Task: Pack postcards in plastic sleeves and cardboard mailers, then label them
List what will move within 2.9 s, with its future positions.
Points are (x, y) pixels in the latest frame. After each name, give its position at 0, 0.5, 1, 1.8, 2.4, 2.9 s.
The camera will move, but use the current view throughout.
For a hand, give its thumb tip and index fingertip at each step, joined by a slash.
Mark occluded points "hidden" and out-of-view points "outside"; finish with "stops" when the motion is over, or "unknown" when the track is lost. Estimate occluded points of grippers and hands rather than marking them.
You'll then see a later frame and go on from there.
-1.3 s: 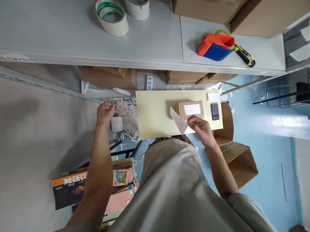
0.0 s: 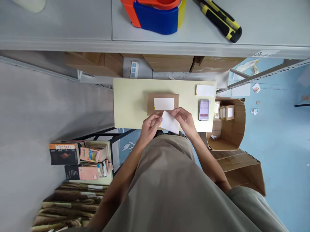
white adhesive label: (170, 122) (163, 119) (158, 118) (162, 113) (164, 104) (164, 104)
left hand: (163, 118)/(161, 120) (150, 117)/(150, 119) (145, 115)/(146, 118) (152, 112)/(151, 115) (154, 105)/(154, 108) (155, 104)/(155, 107)
right hand: (171, 113)/(172, 115) (178, 115)/(178, 117) (171, 118)/(172, 121) (172, 111)/(174, 115) (174, 103)/(174, 105) (174, 103)/(174, 105)

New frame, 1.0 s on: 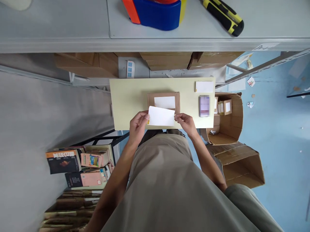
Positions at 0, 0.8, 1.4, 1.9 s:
white adhesive label: (161, 117) (164, 112) (165, 102) (165, 103)
left hand: (149, 115)/(150, 118) (154, 112)/(153, 114) (155, 104)/(155, 108) (155, 103)/(156, 107)
right hand: (175, 116)/(175, 119) (174, 109)/(176, 113) (175, 101)/(174, 103) (175, 101)/(175, 103)

